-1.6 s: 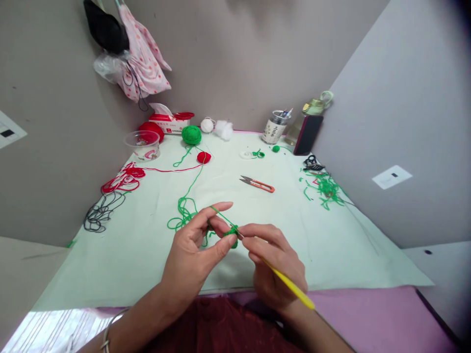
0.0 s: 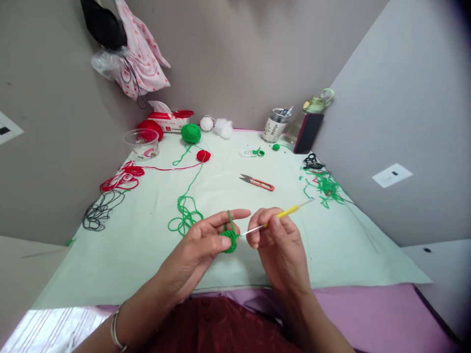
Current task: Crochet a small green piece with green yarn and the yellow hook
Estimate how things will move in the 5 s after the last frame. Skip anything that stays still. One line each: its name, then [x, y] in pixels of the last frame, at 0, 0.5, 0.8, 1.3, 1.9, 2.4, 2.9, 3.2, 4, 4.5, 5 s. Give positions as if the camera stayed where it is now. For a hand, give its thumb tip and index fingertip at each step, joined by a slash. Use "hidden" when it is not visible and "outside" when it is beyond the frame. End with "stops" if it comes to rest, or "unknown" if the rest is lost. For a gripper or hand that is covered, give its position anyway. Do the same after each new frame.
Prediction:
yellow crochet hook: [283, 214] [276, 251] [292, 225] [277, 217] [290, 216] [262, 291] [269, 269] [289, 227] [281, 208] [300, 257] [297, 227]
small green crochet piece: [230, 241] [230, 231] [228, 232] [234, 244] [231, 236] [233, 240] [231, 243] [229, 238] [230, 241] [221, 234] [227, 238]
left hand: [240, 238]/[247, 212] [241, 227]/[236, 201] [237, 220]/[237, 201] [241, 238]/[245, 208] [238, 236]/[239, 208] [238, 229]/[238, 203] [242, 227]/[239, 204] [238, 224]/[239, 208] [239, 239]/[241, 206] [238, 229]/[236, 204] [235, 226]/[241, 207]
right hand: [270, 216]/[258, 226] [243, 234]/[233, 230] [263, 223]/[252, 224] [259, 217]/[250, 223] [271, 219]/[256, 226] [245, 243]/[234, 239] [243, 234]/[230, 232] [260, 223]/[250, 225] [268, 209]/[257, 221] [256, 243]/[238, 242] [266, 224]/[251, 228]

